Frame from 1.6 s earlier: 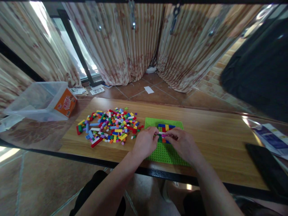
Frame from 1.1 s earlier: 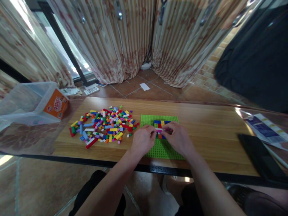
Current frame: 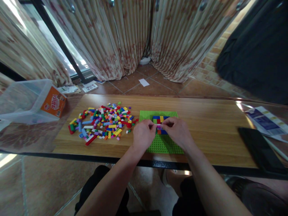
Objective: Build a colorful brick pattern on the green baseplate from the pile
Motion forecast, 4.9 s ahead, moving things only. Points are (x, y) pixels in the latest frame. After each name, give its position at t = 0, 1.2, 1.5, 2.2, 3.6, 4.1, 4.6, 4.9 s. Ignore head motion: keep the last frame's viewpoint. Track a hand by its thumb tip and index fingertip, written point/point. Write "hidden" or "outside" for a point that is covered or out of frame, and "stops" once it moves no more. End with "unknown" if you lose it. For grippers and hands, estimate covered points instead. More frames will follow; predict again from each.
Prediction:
left hand: (155, 125)/(154, 129) (155, 125)/(153, 129) (154, 125)/(154, 129) (154, 128)/(157, 126) (156, 131)/(157, 129) (151, 127)/(155, 124) (155, 123)/(153, 117) (156, 124)/(153, 118)
right hand: (162, 124)/(162, 127) (162, 124)/(161, 127) (171, 117)/(170, 119) (160, 125)/(158, 125) (162, 128)/(157, 129) (167, 125)/(161, 124) (162, 121)/(169, 114) (160, 122)/(167, 115)

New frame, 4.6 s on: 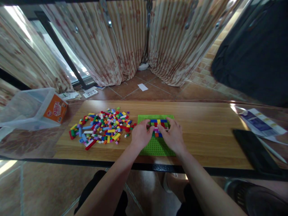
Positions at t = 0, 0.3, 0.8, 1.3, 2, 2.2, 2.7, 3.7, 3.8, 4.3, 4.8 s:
yellow brick: (117, 136) (117, 136) (117, 136) (117, 136) (117, 136) (117, 136) (117, 136) (138, 126) (139, 127) (155, 128) (154, 131)
left hand: (152, 127)/(150, 121) (153, 128)/(151, 121) (154, 127)/(151, 123) (147, 124)/(149, 121) (102, 111)/(103, 108) (99, 112)/(100, 109) (97, 115)/(99, 112) (138, 126)/(140, 125) (139, 127)/(142, 125) (144, 128)/(146, 126) (149, 132)/(151, 128)
right hand: (159, 124)/(166, 118) (157, 126)/(164, 118) (157, 126)/(161, 118) (169, 118)/(167, 116) (137, 135)/(135, 135) (128, 140)/(125, 138) (118, 138)/(114, 136) (136, 130)/(137, 124) (138, 132)/(138, 122) (153, 132)/(152, 126) (153, 136)/(151, 128)

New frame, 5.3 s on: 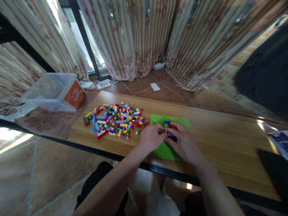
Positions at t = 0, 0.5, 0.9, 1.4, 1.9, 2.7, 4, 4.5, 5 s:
long red brick: (137, 125) (137, 125) (137, 125) (137, 125) (137, 125) (137, 126) (136, 124) (139, 120) (153, 124)
left hand: (165, 134)/(165, 133) (166, 134)/(165, 133) (166, 134)/(165, 135) (153, 122)/(155, 129) (116, 102)/(122, 106) (108, 105)/(112, 108) (124, 114)/(127, 114) (130, 115)/(132, 115) (148, 121)/(150, 122)
right hand: (166, 138)/(164, 130) (167, 137)/(165, 132) (166, 137)/(164, 132) (176, 126)/(173, 125) (145, 133)/(141, 132) (137, 127)/(137, 125) (138, 126)/(137, 127) (140, 123)/(139, 123) (153, 127)/(150, 124)

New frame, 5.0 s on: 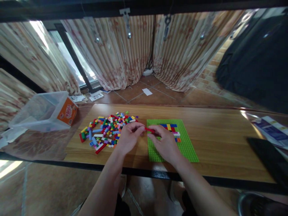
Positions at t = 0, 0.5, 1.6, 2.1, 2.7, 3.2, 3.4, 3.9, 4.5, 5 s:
long red brick: (150, 130) (170, 135) stops
yellow brick: hidden hidden hidden hidden hidden hidden hidden (122, 131) (141, 130) (167, 140)
left hand: (145, 128)/(146, 129) (161, 133)/(162, 135) (165, 134)/(161, 130) (165, 134)/(161, 131) (165, 134)/(161, 131) (158, 129)/(159, 129) (154, 128)/(156, 128) (123, 135)/(127, 133) (140, 133)/(141, 132) (169, 142)/(170, 141)
right hand: (150, 133)/(147, 130) (174, 135)/(170, 135) (177, 131)/(176, 132) (173, 133)/(178, 135) (175, 131)/(178, 134) (185, 122)/(183, 129) (183, 123)/(182, 130) (173, 126)/(173, 130) (177, 125)/(176, 129) (170, 141)/(164, 139)

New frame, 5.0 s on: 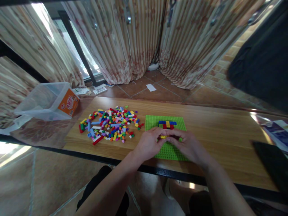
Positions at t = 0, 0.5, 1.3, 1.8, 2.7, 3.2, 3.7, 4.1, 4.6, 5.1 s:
yellow brick: (163, 137) (170, 135) (167, 135) stops
left hand: (166, 139)/(167, 139) (156, 132)/(159, 132) (163, 133)/(160, 128) (163, 133)/(160, 128) (158, 127)/(158, 127) (161, 130)/(159, 128) (154, 125)/(155, 125) (128, 114)/(132, 114) (97, 109)/(100, 108) (93, 108)/(95, 107)
right hand: (166, 138)/(160, 135) (172, 135)/(170, 135) (171, 134)/(170, 134) (168, 132)/(175, 132) (177, 125)/(176, 129) (178, 124)/(176, 129) (168, 123)/(168, 126) (140, 134)/(139, 136) (118, 136)/(116, 130) (113, 132)/(111, 131)

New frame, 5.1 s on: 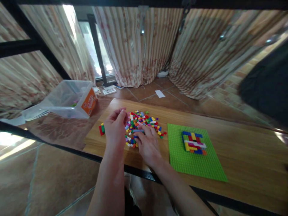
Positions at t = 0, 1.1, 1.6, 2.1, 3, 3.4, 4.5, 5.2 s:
long blue brick: (139, 131) (212, 150) (204, 147) (203, 147) (205, 149) stops
left hand: (128, 110)/(127, 110) (189, 140)/(191, 136) (192, 141)/(195, 138) (194, 144)/(198, 141) (192, 144)/(197, 143) (192, 144)/(196, 143) (194, 145)/(196, 143) (181, 132)/(184, 131)
right hand: (138, 137)/(135, 135) (217, 152)/(211, 150) (209, 148)/(202, 147) (209, 149)/(202, 145) (210, 151)/(204, 149) (205, 151)/(202, 150) (203, 148)/(204, 148) (236, 143)/(229, 148)

